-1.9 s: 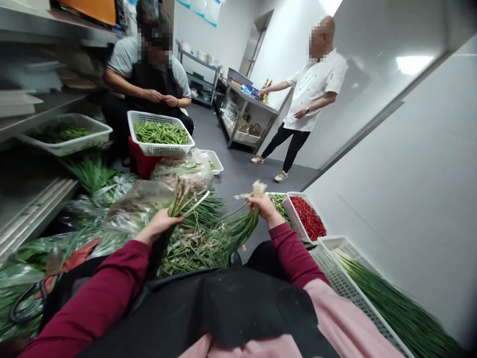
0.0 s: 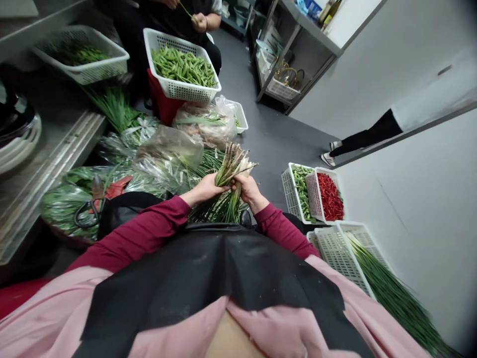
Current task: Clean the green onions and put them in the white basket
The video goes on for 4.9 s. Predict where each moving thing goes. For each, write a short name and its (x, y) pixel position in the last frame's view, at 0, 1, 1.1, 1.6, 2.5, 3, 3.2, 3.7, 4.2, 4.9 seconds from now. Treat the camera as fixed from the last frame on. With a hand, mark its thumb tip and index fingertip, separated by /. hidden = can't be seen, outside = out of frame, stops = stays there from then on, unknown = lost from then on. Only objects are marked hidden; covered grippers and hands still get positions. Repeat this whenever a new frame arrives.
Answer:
bunch of unpeeled green onions: (221, 179) (200, 175) (196, 174) (215, 181) (215, 181) (215, 182) (216, 181) (209, 177) (200, 173) (194, 170)
thick bunch of peeled green onions: (236, 191) (273, 183) (267, 191) (236, 189) (238, 196) (239, 198) (237, 196) (256, 191) (262, 194) (254, 193)
left hand: (232, 189)/(229, 180) (209, 185)/(205, 182) (207, 181)/(203, 178) (223, 191)/(220, 188) (225, 188)/(227, 184) (227, 191)/(225, 186) (229, 191)/(228, 185) (221, 187)/(218, 183) (214, 183)/(210, 179) (209, 178)/(204, 174)
right hand: (231, 174)/(234, 178) (283, 159)/(284, 165) (265, 171)/(268, 173) (236, 171)/(234, 171) (233, 180)/(233, 179) (230, 184)/(233, 186) (229, 183)/(232, 185) (262, 171)/(264, 172) (261, 174)/(261, 172) (246, 175)/(251, 176)

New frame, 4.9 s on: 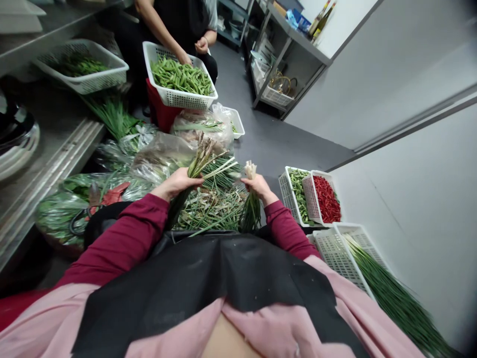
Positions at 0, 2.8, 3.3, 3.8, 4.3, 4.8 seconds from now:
bunch of unpeeled green onions: (192, 175) hidden (219, 189) (215, 188) (213, 184) (205, 183)
thick bunch of peeled green onions: (251, 197) (367, 282) hidden hidden hidden hidden
right hand: (243, 179)/(248, 180) (348, 272)/(343, 267) (247, 195)/(245, 193) (225, 186)/(228, 187) (251, 178)/(253, 179) (244, 189)/(246, 186)

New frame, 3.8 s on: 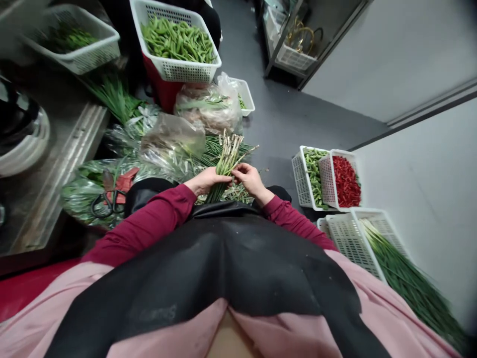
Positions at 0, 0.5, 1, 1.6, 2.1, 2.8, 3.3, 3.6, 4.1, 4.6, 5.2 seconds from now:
bunch of unpeeled green onions: (221, 174) (219, 169) (211, 168) (215, 172) (215, 173) (214, 171) (210, 169) (215, 173) (215, 169) (215, 168) (198, 161)
small bunch of peeled green onions: hidden hidden hidden hidden hidden hidden hidden (236, 169) (248, 165) (239, 175) (261, 166)
left hand: (233, 180)/(233, 176) (231, 178)/(228, 175) (221, 176)/(218, 174) (224, 182)/(222, 178) (224, 184)/(222, 180) (224, 183)/(220, 179) (222, 178)/(216, 175) (227, 178)/(224, 177) (223, 176)/(224, 173) (224, 175)/(226, 173) (207, 155)/(209, 156)
right hand: (231, 171)/(235, 173) (260, 162)/(263, 163) (254, 173)/(256, 170) (239, 163)/(239, 169) (234, 173)/(237, 173) (251, 162)/(251, 164) (246, 179)/(249, 180) (235, 161)/(230, 169) (241, 162)/(243, 163) (228, 174)/(233, 173) (255, 162)/(259, 160)

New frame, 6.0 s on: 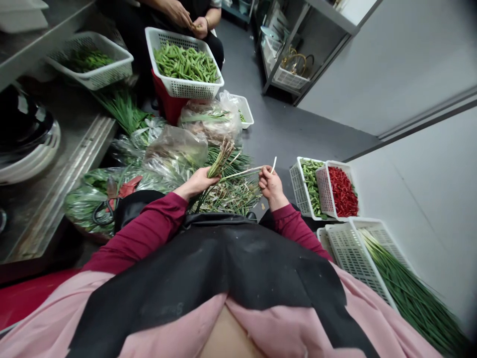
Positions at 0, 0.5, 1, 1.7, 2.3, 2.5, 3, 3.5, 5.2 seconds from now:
bunch of unpeeled green onions: (213, 173) (199, 170) (214, 177) (213, 179) (219, 181) (214, 177) (217, 179) (218, 179) (208, 174)
small bunch of peeled green onions: (267, 181) (272, 185) (269, 183) (265, 179) (241, 185) (249, 177) (239, 186) (240, 189) (251, 191)
left hand: (221, 180)/(219, 178) (211, 176)/(206, 174) (225, 182)/(224, 181) (224, 186)/(220, 187) (230, 189)/(225, 189) (226, 179)/(224, 180) (225, 188)/(229, 183) (227, 188)/(227, 184) (221, 181)/(216, 178)

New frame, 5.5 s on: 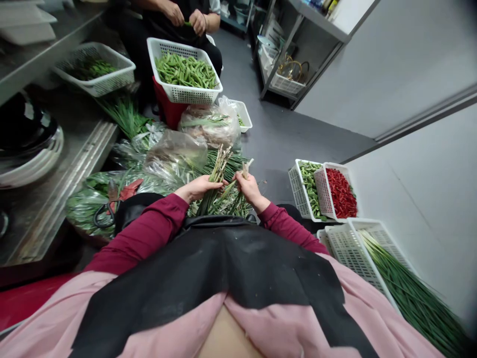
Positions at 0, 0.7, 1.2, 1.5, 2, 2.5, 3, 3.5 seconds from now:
bunch of unpeeled green onions: (214, 179) (215, 182) (215, 183) (215, 181) (214, 180) (202, 174) (214, 180) (219, 183)
small bunch of peeled green onions: (240, 185) (238, 192) (239, 192) (242, 189) (246, 187) (258, 186) (246, 180) (237, 190)
left hand: (223, 186)/(225, 184) (226, 191)/(222, 185) (227, 190)/(224, 189) (229, 186)/(226, 185) (226, 185)/(222, 184) (218, 177)/(212, 175) (227, 184)/(227, 184) (229, 195)/(230, 186)
right hand: (237, 170)/(236, 177) (225, 186)/(231, 187) (228, 188)/(228, 184) (229, 183)/(233, 183) (235, 178)/(240, 179) (248, 184)/(250, 183) (244, 166)/(245, 170) (222, 184)/(226, 185)

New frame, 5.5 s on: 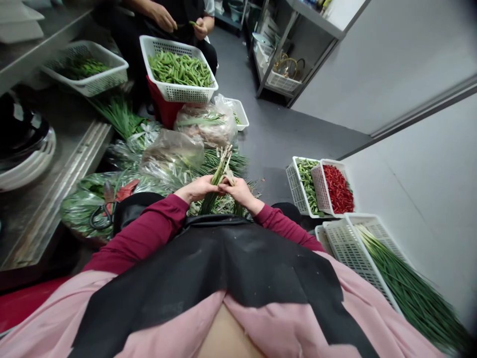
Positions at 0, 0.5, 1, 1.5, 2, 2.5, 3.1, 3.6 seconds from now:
bunch of unpeeled green onions: (215, 182) (209, 180) (204, 177) (212, 181) (214, 180) (208, 177) (191, 170) (215, 183)
small bunch of peeled green onions: (236, 193) (258, 182) (251, 185) (242, 188) (241, 189) (257, 186) (260, 191) (234, 189)
left hand: (224, 190)/(229, 181) (223, 186)/(221, 185) (219, 185)/(216, 181) (225, 183)/(226, 185) (225, 184)/(226, 188) (221, 180)/(223, 185) (204, 167)/(205, 170) (224, 186)/(225, 191)
right hand: (222, 183)/(224, 185) (253, 168)/(257, 169) unknown

